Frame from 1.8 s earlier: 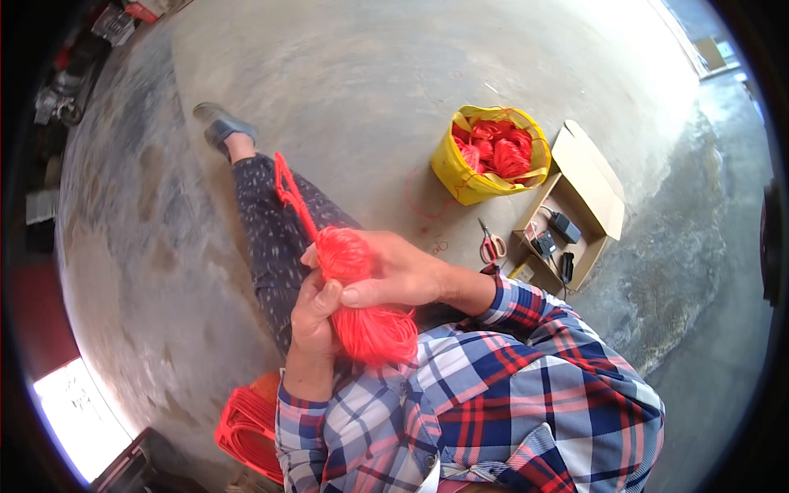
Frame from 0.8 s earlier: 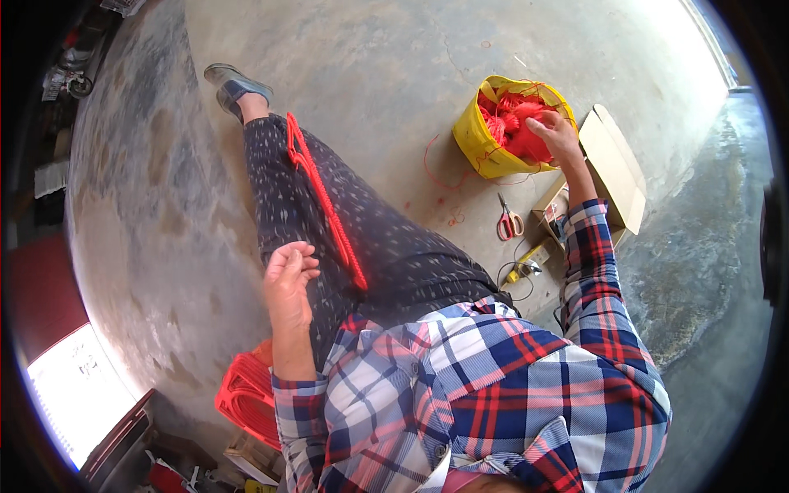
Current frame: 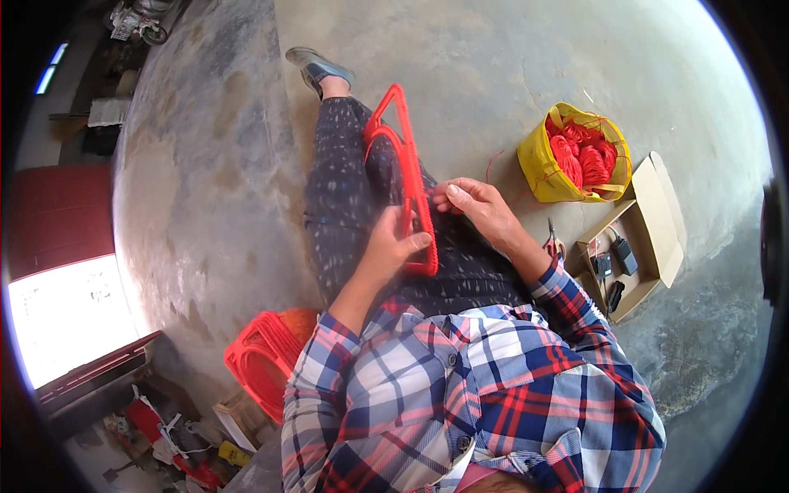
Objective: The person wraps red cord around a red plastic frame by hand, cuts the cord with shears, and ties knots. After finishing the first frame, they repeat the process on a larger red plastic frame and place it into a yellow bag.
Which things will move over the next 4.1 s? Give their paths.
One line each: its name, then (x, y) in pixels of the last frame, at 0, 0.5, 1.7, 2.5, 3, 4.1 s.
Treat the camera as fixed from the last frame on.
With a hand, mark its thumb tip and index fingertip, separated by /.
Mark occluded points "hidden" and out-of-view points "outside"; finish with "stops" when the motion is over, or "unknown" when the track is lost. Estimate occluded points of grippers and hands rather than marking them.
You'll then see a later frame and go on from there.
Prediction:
cord-wrapped red plastic frame: (402, 179) (366, 145) (227, 267) (243, 258) (251, 257) (251, 268)
left hand: (435, 235)/(420, 212) (484, 237)/(451, 201) (414, 275)/(373, 262) (423, 280)/(384, 267) (421, 282)/(384, 267) (433, 286)/(394, 268)
right hand: (449, 192)/(440, 194) (483, 182)/(466, 180) (375, 198)/(366, 186) (393, 190)/(386, 199) (386, 207)/(374, 196) (389, 187)/(374, 206)

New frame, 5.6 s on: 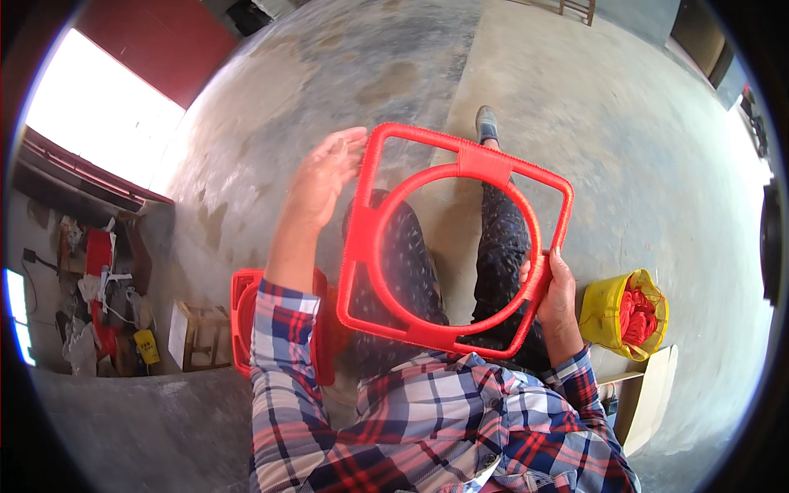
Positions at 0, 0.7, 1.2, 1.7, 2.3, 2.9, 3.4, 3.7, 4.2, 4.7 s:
cord-wrapped red plastic frame: (454, 246) (452, 249) (456, 253) (440, 234) (443, 230) (424, 256) (383, 275) (377, 273) (296, 296) (299, 320)
left hand: (346, 141)/(358, 130) (358, 175)/(382, 170) (370, 209)/(383, 218) (361, 221)/(351, 207) (477, 310)/(465, 283) (451, 337)/(438, 308) (414, 357)/(404, 337) (406, 340)/(389, 339) (315, 309)/(309, 323) (304, 303)/(300, 299)
right hand: (557, 249)/(532, 253) (550, 244)/(527, 251) (550, 241)/(530, 248) (543, 243)/(518, 238) (532, 243)/(511, 239) (611, 229)/(600, 212) (698, 366)/(743, 280) (624, 330)/(661, 254) (503, 277)/(509, 224) (435, 226)/(431, 189)

